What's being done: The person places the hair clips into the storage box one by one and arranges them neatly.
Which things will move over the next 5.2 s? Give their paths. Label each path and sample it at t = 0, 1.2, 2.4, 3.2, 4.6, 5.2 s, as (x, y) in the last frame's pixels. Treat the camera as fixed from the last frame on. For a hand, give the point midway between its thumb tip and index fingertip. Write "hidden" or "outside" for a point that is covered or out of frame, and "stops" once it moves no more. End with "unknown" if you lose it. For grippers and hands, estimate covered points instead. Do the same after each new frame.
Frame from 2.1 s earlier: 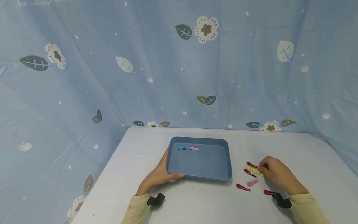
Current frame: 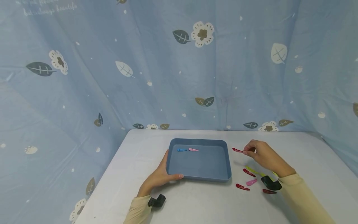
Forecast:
red hair clip: (238, 151) (219, 142) (205, 144) (203, 148) stops
right hand: (244, 156) (224, 146) (210, 146) (208, 150) stops

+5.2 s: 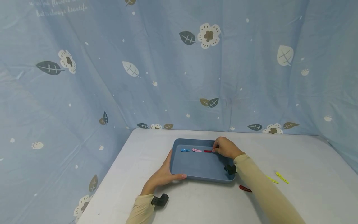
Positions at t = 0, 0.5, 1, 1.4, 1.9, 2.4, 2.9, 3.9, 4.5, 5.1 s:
right hand: (213, 152) (213, 152) (212, 146) (215, 142) (232, 143) (248, 153) (255, 161) (261, 170) (260, 176) (262, 178)

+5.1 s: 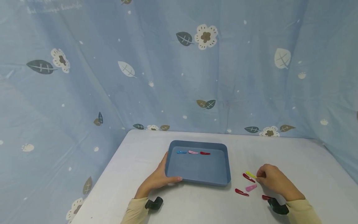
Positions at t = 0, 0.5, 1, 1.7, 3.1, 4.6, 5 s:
yellow hair clip: (251, 175) (251, 174) (251, 174) (250, 173) (243, 165) (207, 148) (202, 147)
right hand: (258, 181) (258, 180) (258, 180) (257, 177) (250, 168) (214, 150) (207, 149)

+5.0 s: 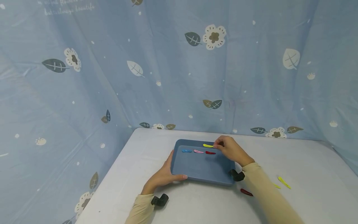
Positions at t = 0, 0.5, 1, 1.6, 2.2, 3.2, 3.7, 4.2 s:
yellow hair clip: (209, 146) (203, 146) (195, 145) (189, 147) (186, 149) (185, 153) stops
right hand: (213, 148) (207, 148) (200, 147) (193, 150) (190, 151) (189, 155) stops

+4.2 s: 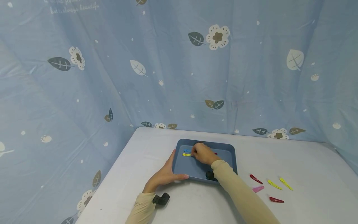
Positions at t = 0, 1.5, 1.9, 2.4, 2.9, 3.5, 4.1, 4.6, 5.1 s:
right hand: (190, 157) (206, 146) (224, 148) (251, 153) (271, 161) (285, 174) (291, 184) (292, 190) (292, 191)

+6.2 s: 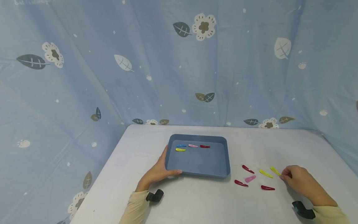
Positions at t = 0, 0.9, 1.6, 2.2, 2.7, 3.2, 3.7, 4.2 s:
yellow hair clip: (276, 171) (273, 171) (268, 165) (254, 156) (241, 149) (229, 146) (217, 144) (210, 141)
right hand: (283, 181) (283, 177) (276, 169) (261, 159) (247, 153) (236, 149) (222, 147) (214, 144)

